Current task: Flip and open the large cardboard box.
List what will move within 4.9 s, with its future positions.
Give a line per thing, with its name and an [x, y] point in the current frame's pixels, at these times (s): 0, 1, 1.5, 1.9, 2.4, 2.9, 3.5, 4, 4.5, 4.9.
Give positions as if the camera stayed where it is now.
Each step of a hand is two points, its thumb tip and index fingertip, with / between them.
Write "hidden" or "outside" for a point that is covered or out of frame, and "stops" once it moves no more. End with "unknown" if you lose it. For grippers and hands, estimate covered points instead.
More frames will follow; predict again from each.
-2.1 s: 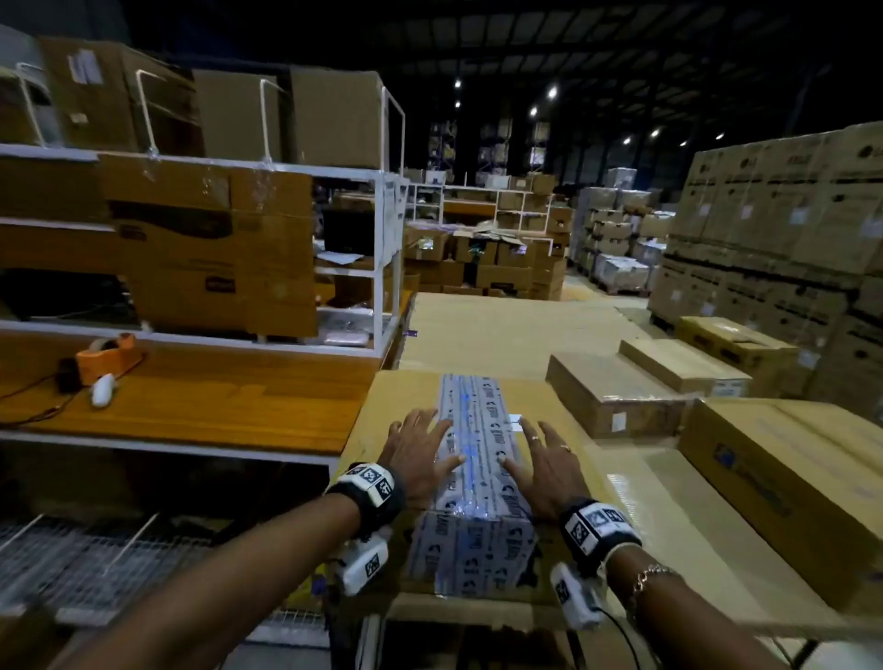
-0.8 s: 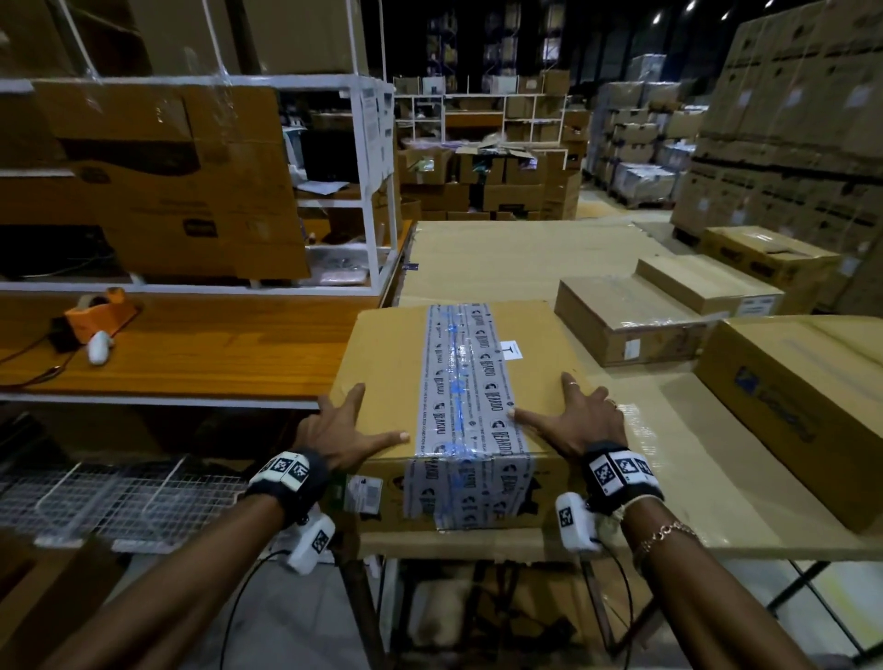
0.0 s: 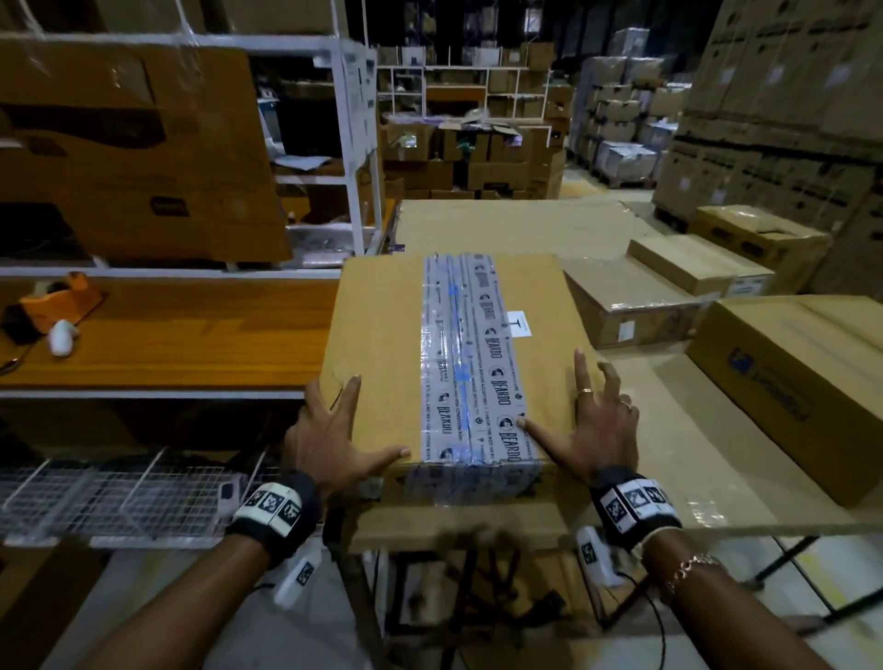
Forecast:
large cardboard box with printed tape: [462, 376] [483, 370] [478, 344] [480, 360] [483, 363] [490, 390] [498, 401] [504, 395] [484, 426] [477, 412]
left hand: [406, 449]/[355, 378] [376, 553]/[330, 450] [367, 497]/[354, 411] [402, 441]/[405, 349] [425, 354]/[390, 234] [406, 356]/[368, 314] [336, 434]/[282, 286] [365, 528]/[270, 349] [402, 524]/[322, 393] [377, 510]/[345, 420]
right hand: [522, 422]/[584, 352] [554, 545]/[631, 465] [543, 492]/[613, 420] [506, 441]/[575, 358] [509, 351]/[557, 228] [582, 315]/[639, 274] [648, 412]/[743, 255] [624, 510]/[760, 340] [564, 522]/[680, 407] [563, 524]/[636, 422]

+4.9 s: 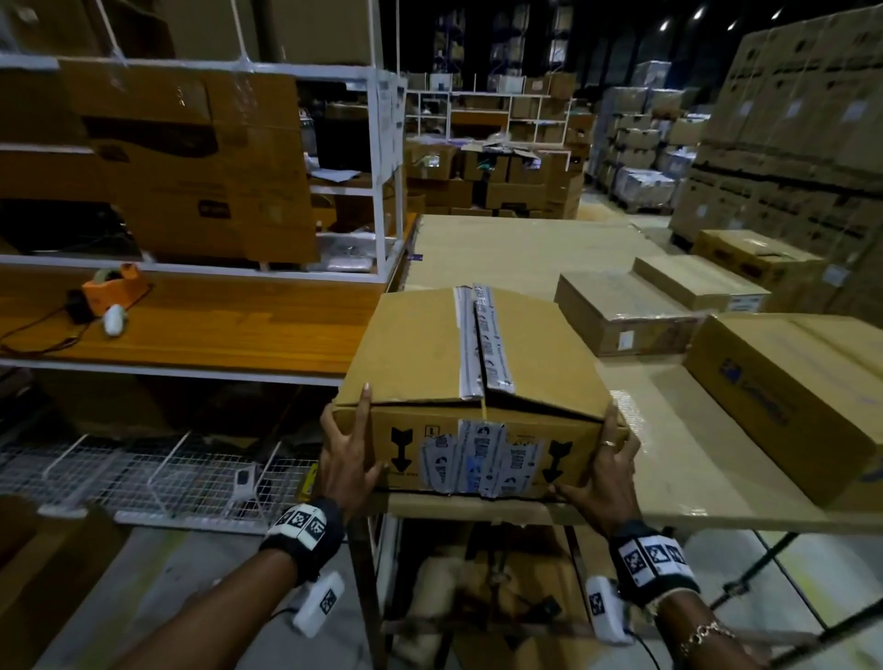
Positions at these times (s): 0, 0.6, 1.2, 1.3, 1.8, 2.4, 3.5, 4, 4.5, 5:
large cardboard box with printed tape: [479, 394] [485, 387] [484, 379] [485, 381] [464, 370] [426, 366] [435, 368] [424, 367] [445, 377] [469, 367]
left hand: [387, 470]/[365, 387] [405, 464]/[370, 388] [442, 420]/[411, 368] [435, 423]/[411, 365] [383, 398]/[379, 344] [314, 401]/[314, 358] [348, 393]/[343, 373] [347, 366]/[344, 336] [420, 360]/[439, 343] [549, 321]/[572, 298]
right hand: [549, 492]/[616, 403] [544, 450]/[597, 400] [464, 335]/[471, 300] [466, 353]/[477, 336] [429, 285]/[438, 274] [328, 302]/[333, 287] [361, 349]/[371, 329] [366, 344]/[382, 315] [442, 404]/[458, 386] [552, 356]/[573, 324]

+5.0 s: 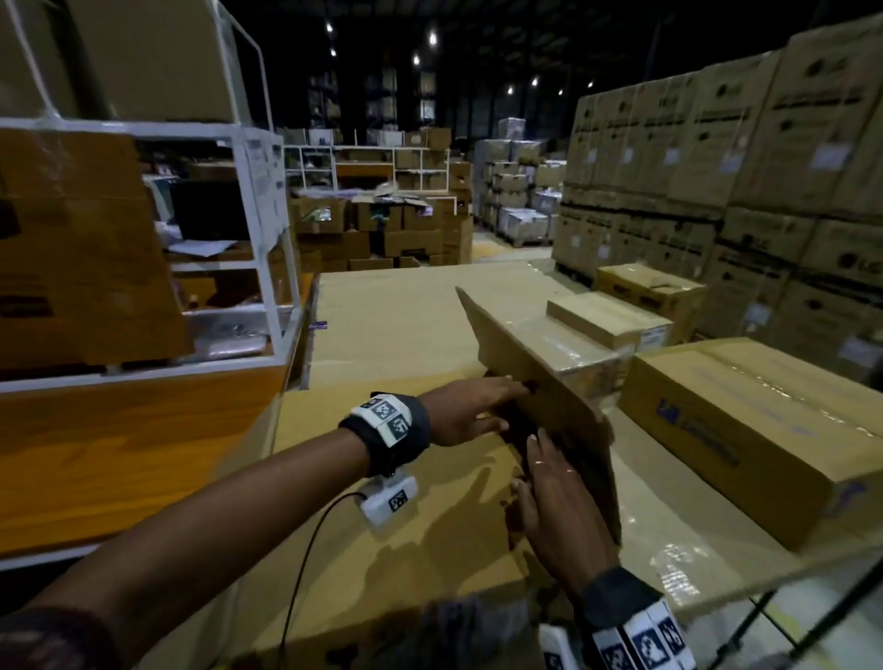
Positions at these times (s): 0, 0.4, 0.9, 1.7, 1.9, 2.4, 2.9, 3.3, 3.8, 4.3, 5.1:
large cardboard box with printed tape: [421, 518] [463, 489] [450, 488] [442, 474] [444, 475] [451, 480] [440, 490] [446, 465] [414, 432] [409, 468] [411, 470]
left hand: [505, 419]/[525, 385] [563, 461]/[579, 456] [559, 460]/[568, 459] [523, 424]/[533, 417] [523, 423]/[532, 417] [498, 406]/[493, 396] [438, 481]/[408, 489] [434, 447]/[406, 397] [393, 376]/[382, 340] [375, 396]/[384, 375] [389, 386]/[388, 380]
right hand: [521, 471]/[536, 423] [578, 502]/[579, 488] [583, 490]/[577, 499] [536, 443]/[551, 444] [539, 440]/[545, 445] [526, 418]/[520, 407] [491, 468]/[506, 465] [482, 436]/[471, 386] [423, 363]/[423, 321] [426, 384]/[411, 374] [405, 385]/[405, 380]

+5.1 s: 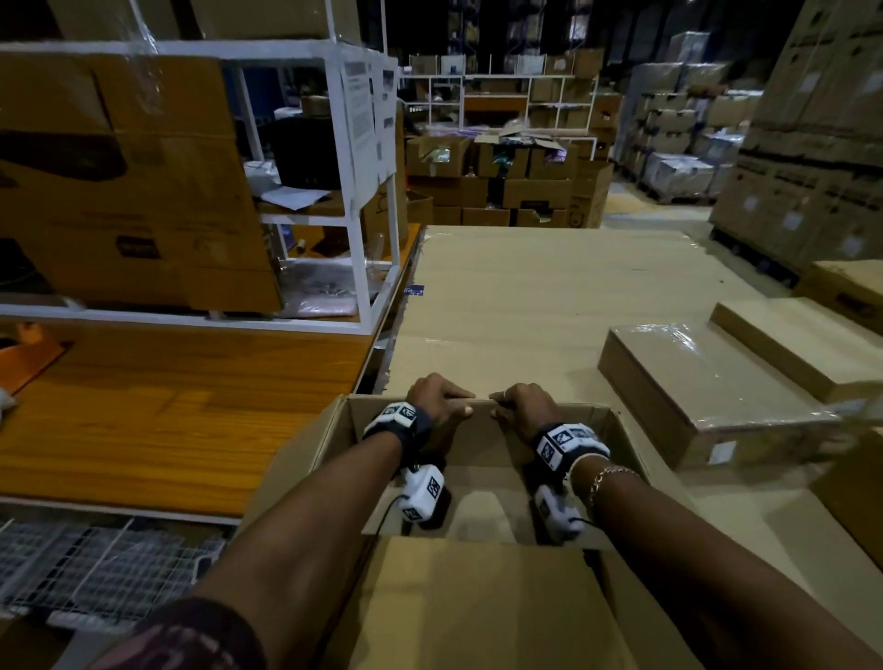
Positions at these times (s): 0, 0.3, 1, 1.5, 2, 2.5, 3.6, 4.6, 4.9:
large cardboard box with printed tape: [483, 532] [472, 540] [481, 543] [490, 598] outside outside outside outside outside
left hand: [473, 410]/[472, 399] [409, 411]/[413, 398] [419, 401]/[420, 385] [477, 561]/[456, 520] [499, 614]/[473, 518] unknown
right hand: [494, 410]/[495, 400] [536, 411]/[540, 403] [536, 394]/[546, 389] [537, 602]/[544, 557] [608, 648]/[620, 558] unknown

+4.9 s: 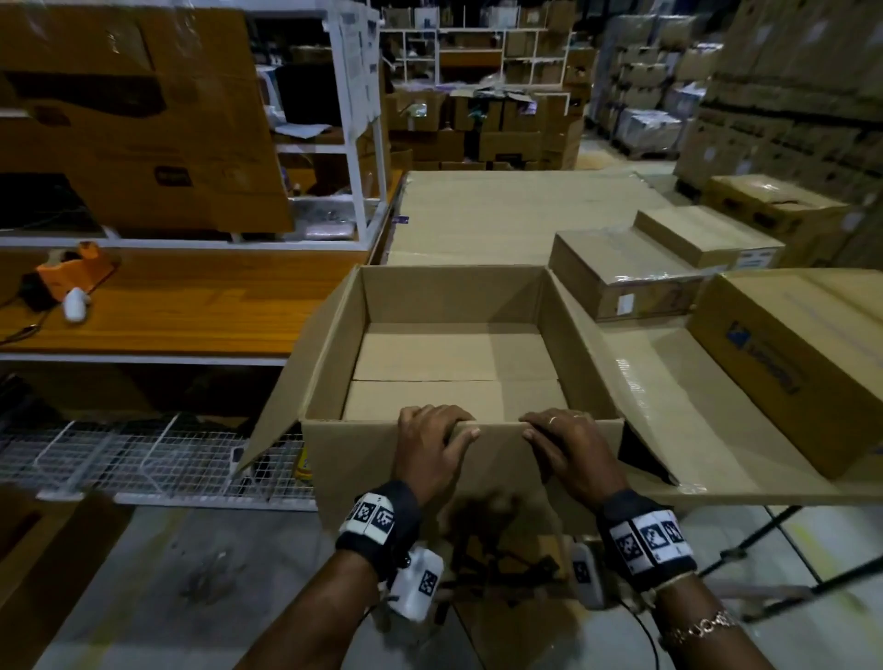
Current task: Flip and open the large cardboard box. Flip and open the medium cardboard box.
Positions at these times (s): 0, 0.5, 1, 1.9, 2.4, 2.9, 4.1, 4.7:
large cardboard box with printed tape: [458, 387] [458, 395] [444, 407] [554, 400] stops
medium cardboard box with blue Flipkart logo: [800, 356] [800, 356] [800, 356] [800, 356] [800, 356] [808, 378] [764, 373] [777, 322]
left hand: [474, 424]/[471, 429] [505, 425]/[499, 431] [503, 428]/[501, 427] outside outside outside outside/[803, 338] [878, 448]/[834, 346]
right hand: [527, 429]/[520, 421] [544, 428]/[539, 421] [543, 446]/[543, 416] outside outside outside outside outside

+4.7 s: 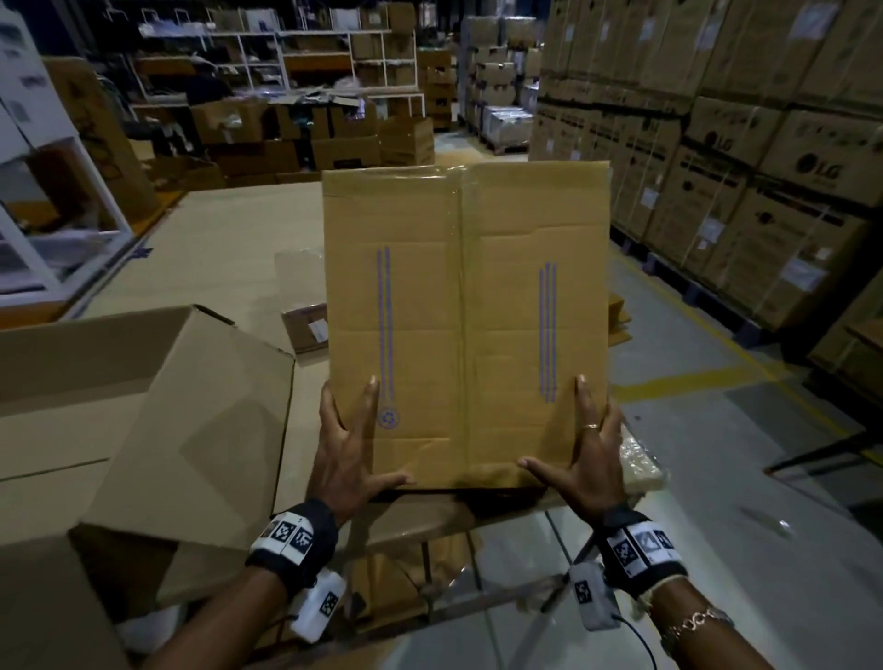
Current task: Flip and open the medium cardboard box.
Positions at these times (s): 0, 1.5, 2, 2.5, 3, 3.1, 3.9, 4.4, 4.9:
medium cardboard box with blue Flipkart logo: [466, 327] [471, 372] [478, 393] [451, 354] [439, 439] [441, 438] [453, 445] [460, 443] [466, 438]
left hand: [418, 485]/[368, 381] [342, 286]/[329, 263] [307, 345]/[290, 316] [288, 468]/[268, 377] [314, 563]/[258, 472] [322, 573]/[269, 483] [357, 575]/[342, 504] [434, 483]/[447, 449] [561, 387]/[599, 353]
right hand: [520, 459]/[585, 378] [571, 281]/[598, 249] [627, 342]/[684, 256] [576, 486]/[632, 354] [529, 552]/[622, 453] [527, 558]/[618, 462] [541, 542]/[583, 485] [493, 549]/[479, 516] [594, 461]/[596, 415]

